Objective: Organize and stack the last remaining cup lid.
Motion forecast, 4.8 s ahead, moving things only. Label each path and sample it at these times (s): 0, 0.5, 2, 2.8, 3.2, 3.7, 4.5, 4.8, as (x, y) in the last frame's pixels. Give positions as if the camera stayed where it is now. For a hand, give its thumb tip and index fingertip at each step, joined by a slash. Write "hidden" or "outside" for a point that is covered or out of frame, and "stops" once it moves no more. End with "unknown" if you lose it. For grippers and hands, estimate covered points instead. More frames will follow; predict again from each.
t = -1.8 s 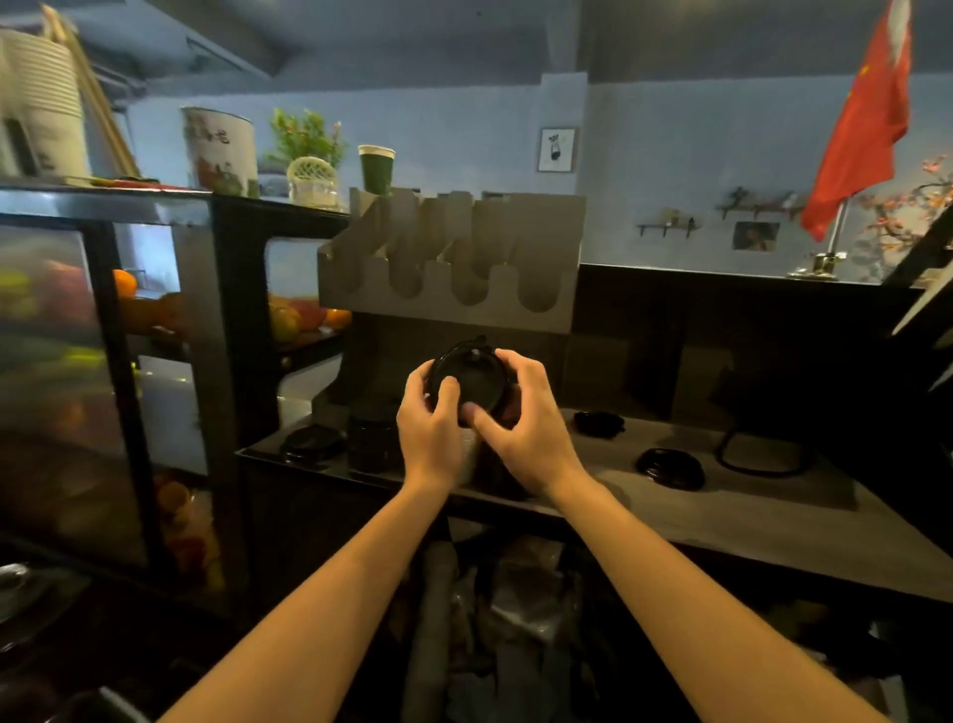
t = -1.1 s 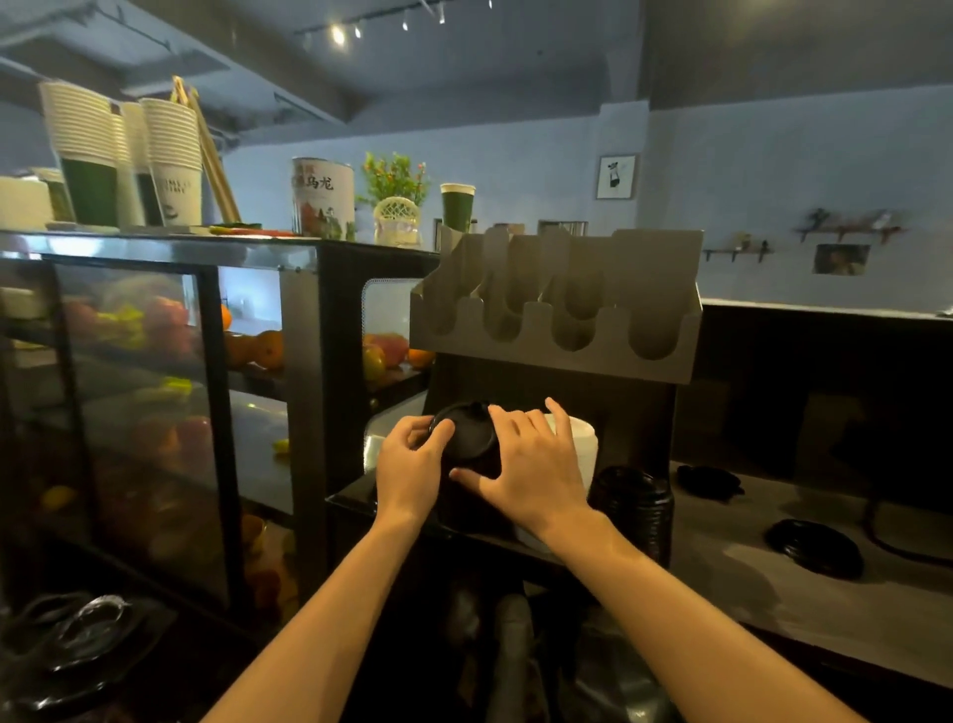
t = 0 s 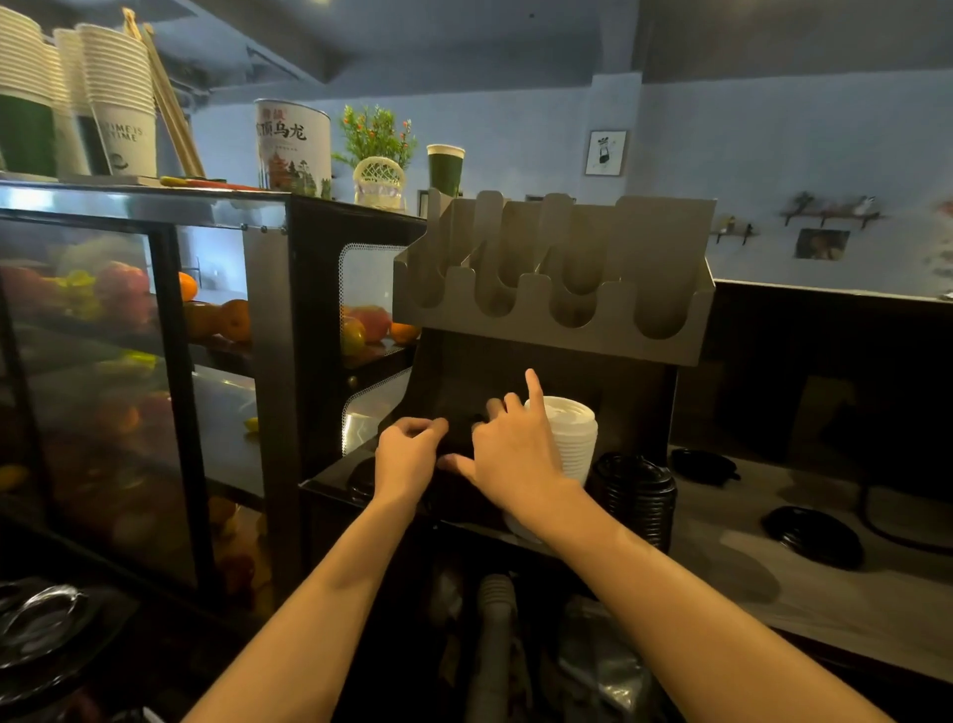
glossy black cup lid: (813, 535) (813, 535) (800, 504) (794, 493) (725, 456) (721, 464) (741, 465) (749, 455)
black cup lid: (703, 467) (703, 467) (703, 467) (703, 467) (732, 471) (773, 476) (798, 496) (792, 525)
left hand: (440, 417)/(437, 421) (450, 387)/(450, 382) (787, 504)/(742, 464) (779, 484)/(767, 469) (724, 465)/(690, 453) (717, 463)/(693, 461) (727, 466)/(717, 463) (738, 457)/(714, 435)
right hand: (439, 451)/(485, 438) (468, 433)/(480, 411) (791, 535)/(812, 483) (835, 487)/(821, 473) (735, 498)/(727, 459) (762, 490)/(760, 484) (822, 449)/(793, 454) (775, 468)/(766, 481)

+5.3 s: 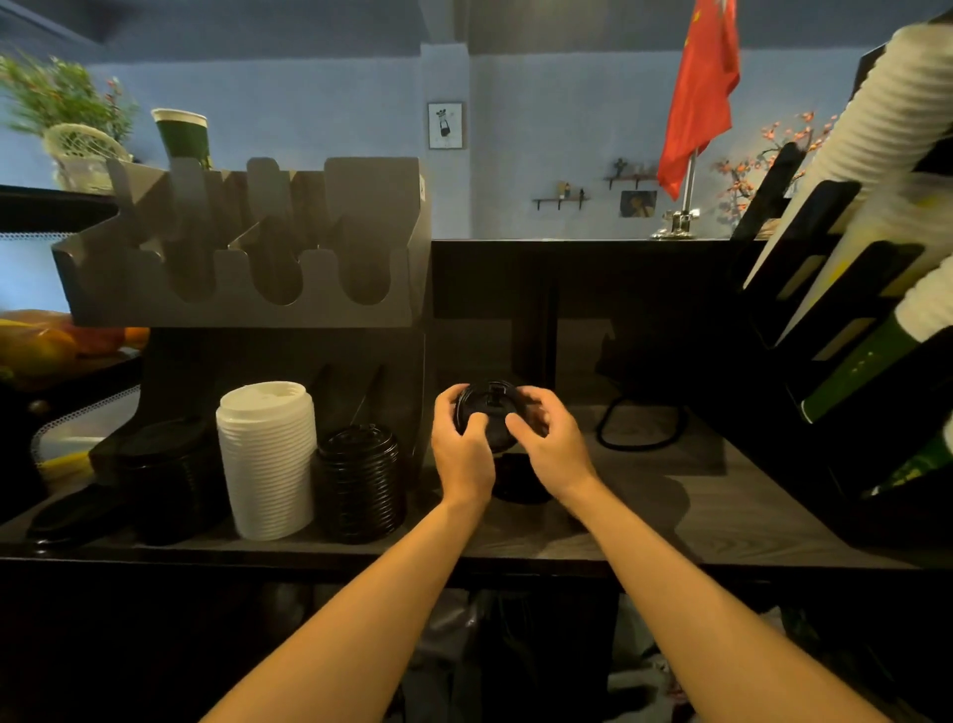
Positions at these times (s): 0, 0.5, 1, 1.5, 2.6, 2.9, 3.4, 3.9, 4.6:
glossy black cup lid: (491, 413) (432, 397) (367, 429) (361, 448) hidden hidden hidden hidden hidden
black cup lid: (520, 480) (520, 480) (520, 480) (520, 480) (514, 476) (506, 446) (441, 420) (137, 408) (93, 425)
left hand: (482, 414)/(474, 386) (434, 406)/(390, 363) (360, 450)/(348, 423) (354, 457)/(346, 451) (494, 473)/(478, 446) (473, 440)/(451, 430) (430, 415)/(416, 383) (164, 380)/(153, 344) (99, 420)/(105, 396)
right hand: (508, 411)/(512, 392) (460, 393)/(463, 373) (380, 405)/(383, 421) (375, 421)/(381, 434) (499, 471)/(535, 434) (488, 449)/(532, 405) (427, 452)/(466, 378) (191, 451)/(200, 347) (91, 431)/(181, 399)

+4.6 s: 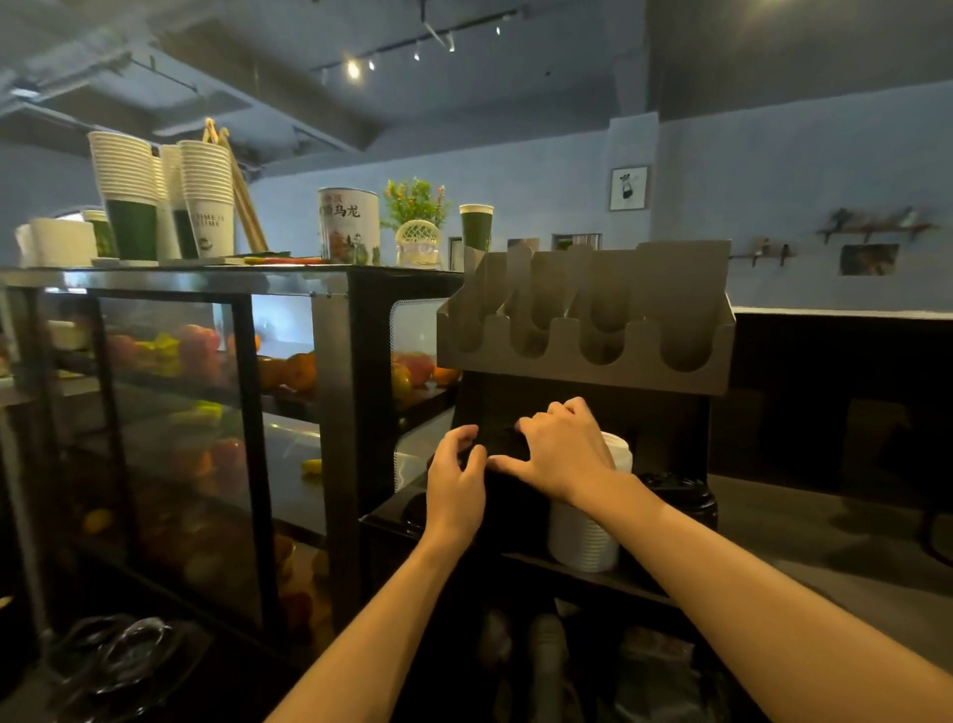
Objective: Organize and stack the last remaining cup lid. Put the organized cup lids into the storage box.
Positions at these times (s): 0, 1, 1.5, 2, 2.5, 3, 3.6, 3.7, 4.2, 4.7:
black cup lid: (503, 447) (510, 471) hidden hidden hidden hidden hidden hidden hidden hidden
left hand: (478, 441)/(476, 423) (480, 453)/(488, 451) (496, 440)/(500, 431) (522, 453)/(518, 450) (645, 436)/(645, 418) (915, 520)/(903, 496) (860, 530)/(852, 513) (863, 532)/(852, 512) (859, 544)/(851, 527) (905, 436)/(889, 430)
right hand: (487, 450)/(524, 433) (488, 462)/(517, 452) (514, 448)/(528, 424) (536, 462)/(535, 444) (663, 440)/(658, 419) outside (927, 555)/(921, 555) (931, 557)/(926, 560) (929, 568)/(924, 563) (952, 459)/(935, 464)

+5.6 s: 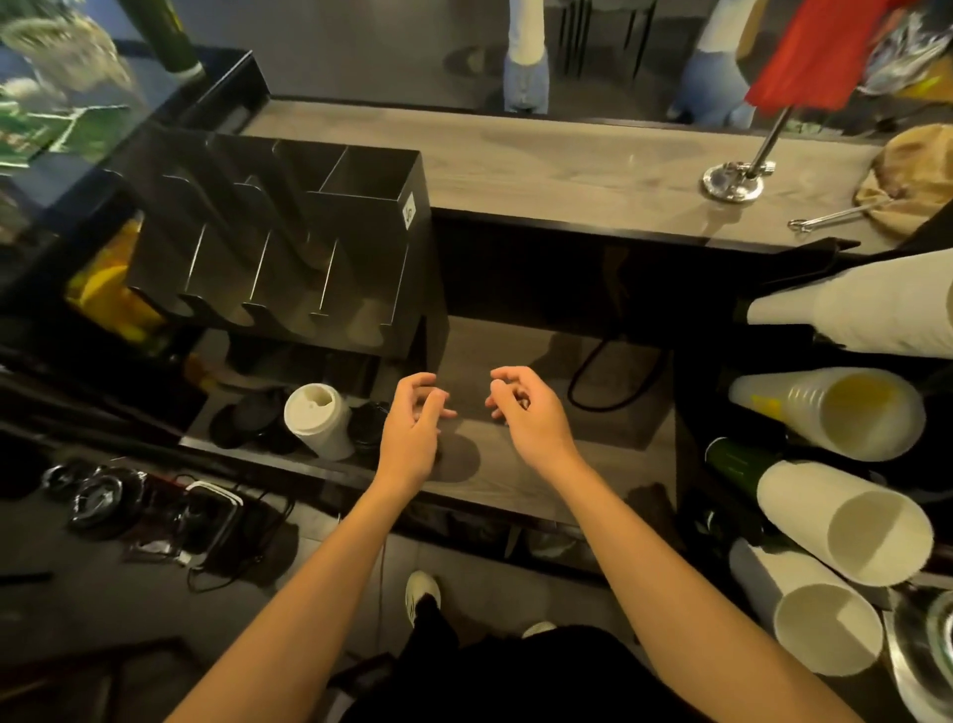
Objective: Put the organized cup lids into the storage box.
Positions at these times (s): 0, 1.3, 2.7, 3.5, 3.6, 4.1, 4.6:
stack of glossy black lids: (368, 429) (381, 433) (402, 422) (373, 293) (354, 285) (349, 268) (352, 287)
left hand: (438, 389)/(436, 375) (366, 427)/(371, 443) (386, 419)/(387, 425) (359, 306)/(367, 290) (337, 291)/(356, 284) (340, 267)/(349, 287) (342, 280)/(353, 310)
right hand: (497, 381)/(492, 376) (368, 416)/(422, 422) (389, 429)/(420, 417) (354, 280)/(391, 245) (336, 267)/(370, 227) (325, 252)/(337, 244) (333, 272)/(350, 249)

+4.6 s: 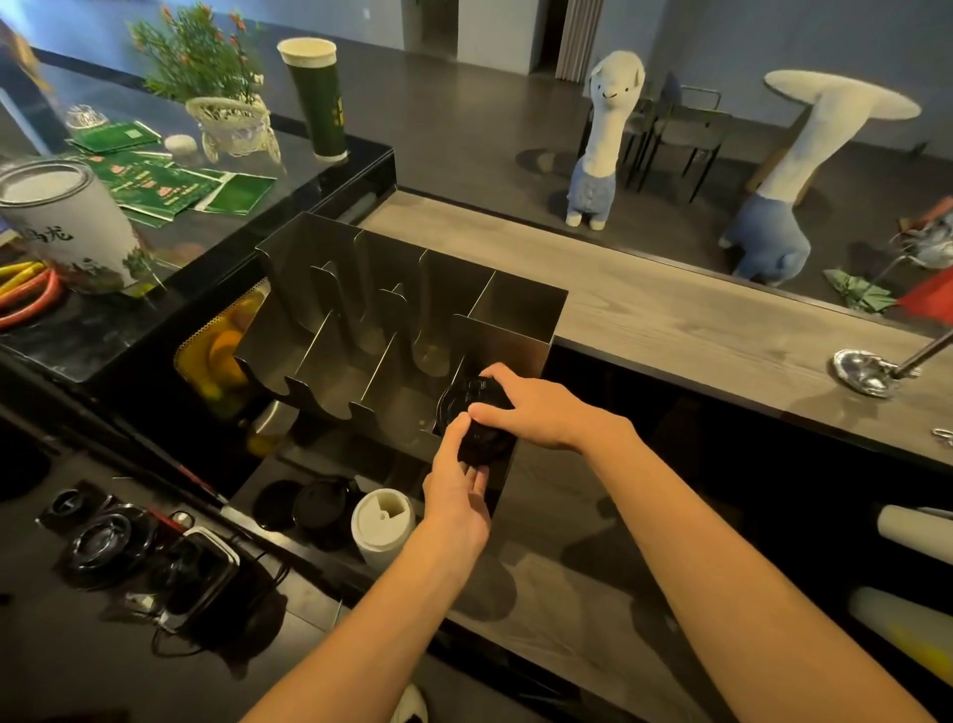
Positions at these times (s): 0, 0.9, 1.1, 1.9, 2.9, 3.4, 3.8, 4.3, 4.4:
left hand: (476, 417)/(467, 438) (473, 422)/(481, 455) (478, 439)/(469, 458) (479, 429)/(434, 451) (412, 443)/(398, 450) (354, 503)/(346, 510) (369, 519)/(357, 535) (364, 505)/(368, 530) (355, 507)/(363, 528)
right hand: (467, 405)/(479, 376) (476, 396)/(475, 357) (475, 412)/(478, 381) (489, 417)/(503, 390) (425, 446)/(419, 419) (348, 489)/(344, 465) (370, 527)/(390, 491) (368, 517)/(389, 503) (375, 511)/(388, 510)

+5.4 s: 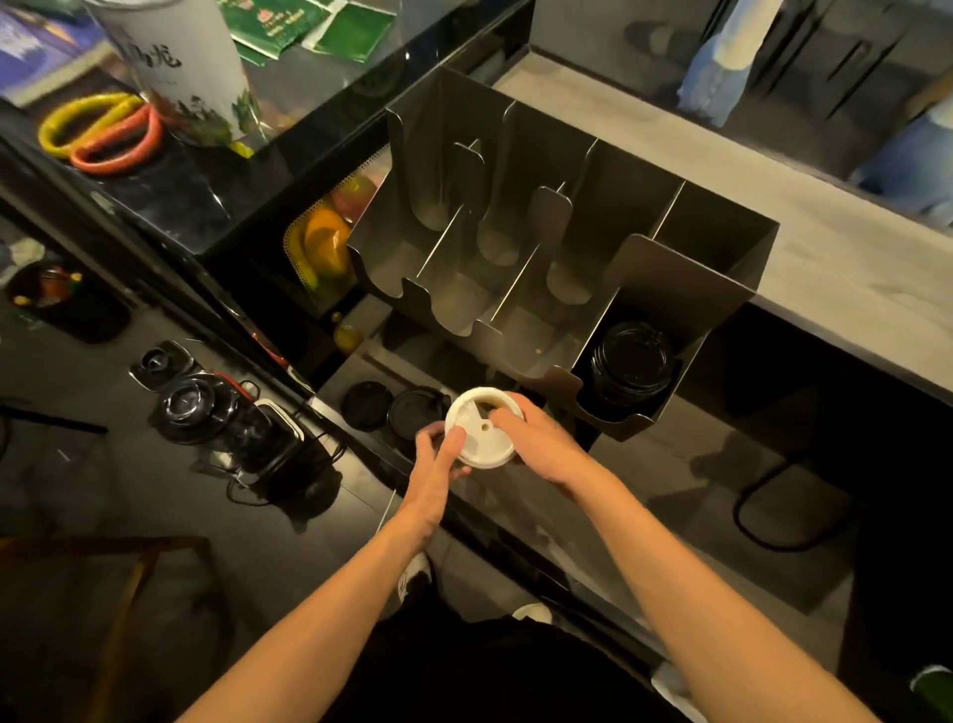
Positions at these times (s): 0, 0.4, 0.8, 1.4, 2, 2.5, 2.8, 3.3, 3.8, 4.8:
stack of white lids: (484, 426) (483, 388) (497, 388) (520, 376) (551, 313) (543, 318) (541, 323) (551, 322) stops
left hand: (468, 424)/(457, 423) (461, 384)/(452, 374) (483, 386)/(467, 377) (504, 384)/(481, 353) (536, 302)/(543, 319) (536, 305)/(514, 323) (509, 309)/(509, 329) (460, 394)/(479, 403) (479, 409)/(484, 412) (474, 420)/(482, 421)
right hand: (489, 410)/(483, 399) (496, 358)/(491, 351) (514, 349)/(505, 357) (542, 337)/(536, 314) (576, 273)/(569, 276) (565, 270)/(571, 264) (563, 286)/(573, 264) (487, 406)/(479, 394) (499, 428)/(504, 412) (500, 426)/(495, 434)

